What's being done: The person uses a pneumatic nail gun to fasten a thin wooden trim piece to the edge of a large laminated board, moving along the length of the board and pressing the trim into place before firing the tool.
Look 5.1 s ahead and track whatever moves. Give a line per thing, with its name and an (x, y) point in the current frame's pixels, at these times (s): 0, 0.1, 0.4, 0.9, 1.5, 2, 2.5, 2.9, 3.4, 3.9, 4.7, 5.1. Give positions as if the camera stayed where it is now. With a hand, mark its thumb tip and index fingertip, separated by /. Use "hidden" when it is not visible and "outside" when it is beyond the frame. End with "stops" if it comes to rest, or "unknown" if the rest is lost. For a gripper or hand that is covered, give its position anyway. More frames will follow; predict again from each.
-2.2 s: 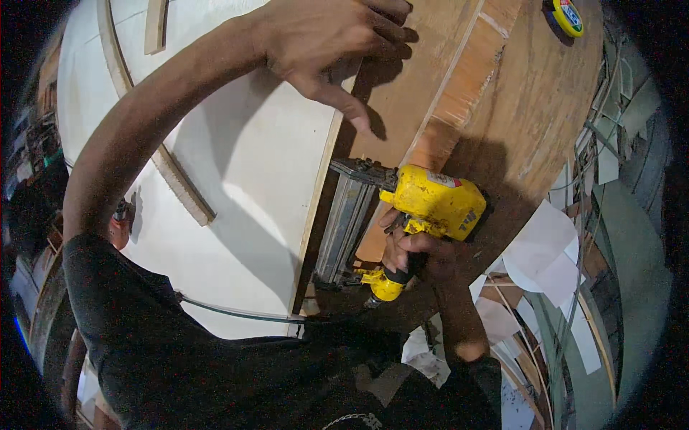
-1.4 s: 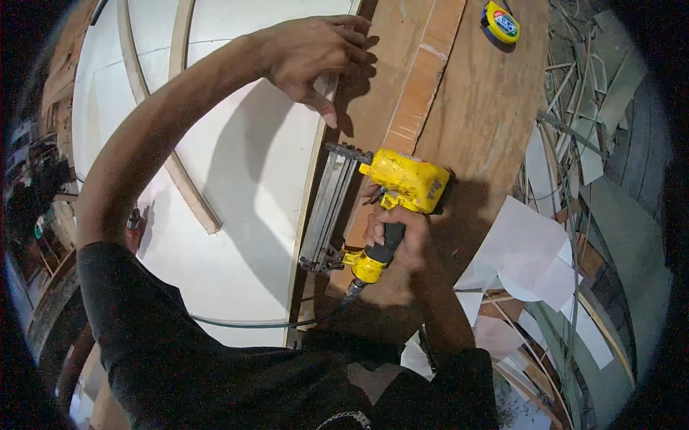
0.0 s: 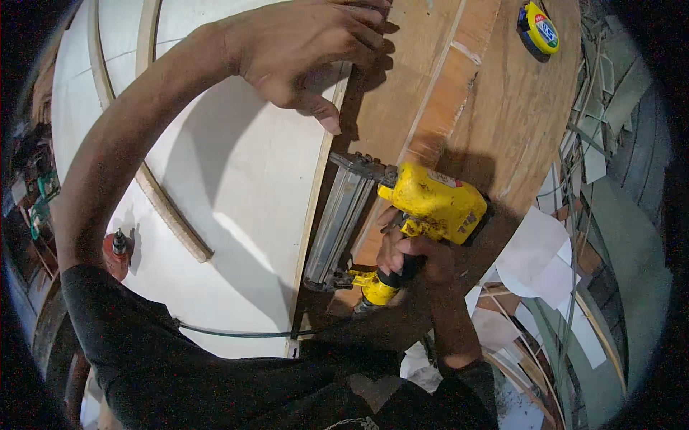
yellow pneumatic nail gun: (404, 209) (401, 207) (401, 207) (402, 206) (403, 204) (406, 181) (411, 174) (418, 174) (387, 199) (383, 197) (439, 320) (448, 297)
left hand: (341, 136)/(381, 77) (341, 134)/(379, 76) (343, 130)/(378, 69) (352, 127)/(368, 73) (382, 93)/(372, 74) (357, 73)/(372, 49) (364, 55)/(378, 48) (375, 55)/(390, 48) (352, 46)/(367, 36) (344, 42)/(352, 30) (297, 192)/(294, 157) (284, 200)/(287, 166)
right hand: (406, 242)/(384, 220) (405, 241)/(382, 219) (404, 239)/(382, 212) (404, 243)/(381, 218) (404, 235)/(385, 215) (410, 204)/(388, 181) (420, 201)/(393, 179) (424, 200)/(399, 181) (391, 217)/(376, 212) (386, 216)/(370, 205) (442, 328)/(439, 323) (449, 305)/(445, 282)

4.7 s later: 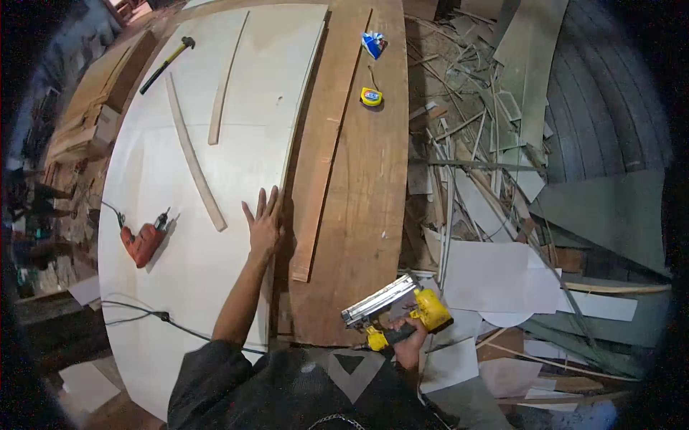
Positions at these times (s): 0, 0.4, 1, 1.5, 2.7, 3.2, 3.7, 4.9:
yellow pneumatic nail gun: (407, 311) (406, 287) (408, 242) (419, 228) (385, 188) (375, 183) (373, 188) (375, 183)
left hand: (281, 219)/(280, 187) (274, 221)/(277, 191) (308, 232)/(292, 220) outside (390, 207)/(370, 199) (334, 177)/(322, 164) (342, 131)/(335, 131) (336, 129)/(332, 131)
right hand: (413, 316)/(409, 314) (408, 291)/(400, 277) (412, 242)/(401, 236) (419, 228)/(409, 230) (388, 194)/(369, 189) (381, 189)/(375, 194) (377, 196)/(359, 198) (378, 191)/(364, 194)

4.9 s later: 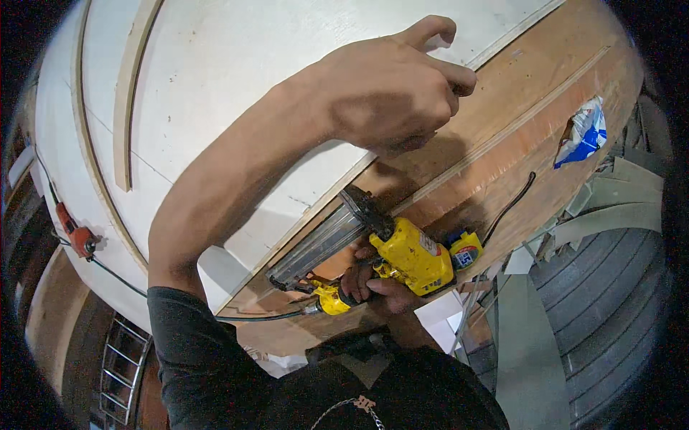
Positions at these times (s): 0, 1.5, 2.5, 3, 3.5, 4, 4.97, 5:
yellow pneumatic nail gun: (385, 253) (383, 253) (380, 253) (378, 252) (376, 239) (383, 238) stops
left hand: (417, 121)/(407, 118) (460, 115)/(481, 69) (428, 122)/(440, 125) (429, 127)/(452, 128) (428, 104)/(498, 78) (460, 67)/(511, 15) (482, 92)/(457, 69) (479, 91)/(454, 69)
right hand: (373, 280)/(357, 248) (374, 282)/(356, 247) (373, 282)/(353, 249) (372, 278)/(355, 254) (370, 266)/(355, 249) (376, 262)/(356, 250) stops

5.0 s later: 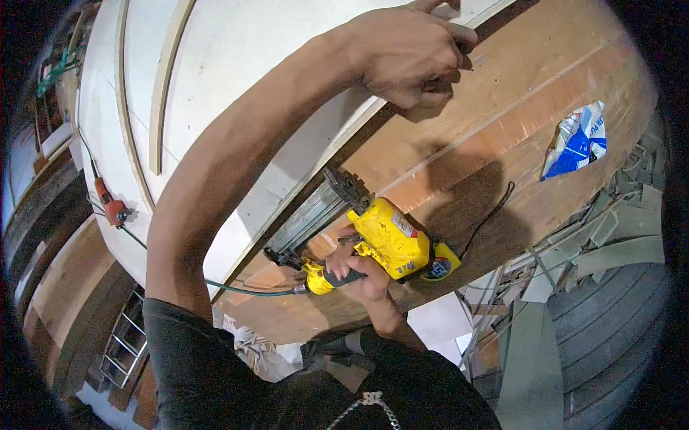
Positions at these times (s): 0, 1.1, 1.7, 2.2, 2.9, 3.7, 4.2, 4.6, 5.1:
yellow pneumatic nail gun: (364, 235) (366, 227) (385, 221) (384, 220) (392, 211) (403, 210) (403, 210) (398, 210) (431, 200)
left hand: (438, 100)/(413, 82) (446, 93)/(423, 76) (465, 80)/(430, 67) (456, 78)/(434, 65) (468, 74)/(449, 57) (476, 76)/(447, 53) (462, 66)/(439, 60) (467, 73)/(446, 55) (467, 44)/(454, 35)
right hand: (353, 256)/(344, 250) (360, 245)/(346, 225) (378, 239)/(363, 226) (375, 246)/(363, 217) (382, 231)/(367, 195) (391, 237)/(373, 209) (390, 239)/(374, 212) (389, 236)/(379, 234) (421, 209)/(412, 213)

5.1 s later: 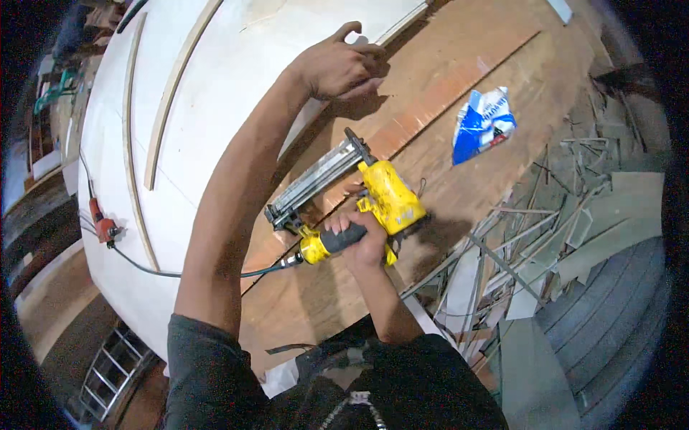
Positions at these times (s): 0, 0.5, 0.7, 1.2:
yellow pneumatic nail gun: (362, 202) (355, 187) (353, 179) (359, 184)
left hand: (373, 77)/(368, 73) (375, 90)/(372, 84) (379, 75)/(372, 70) (388, 73)/(381, 73)
right hand: (354, 210)/(348, 215) (344, 198)/(337, 182) (344, 193)/(340, 193) (353, 202)/(341, 193)

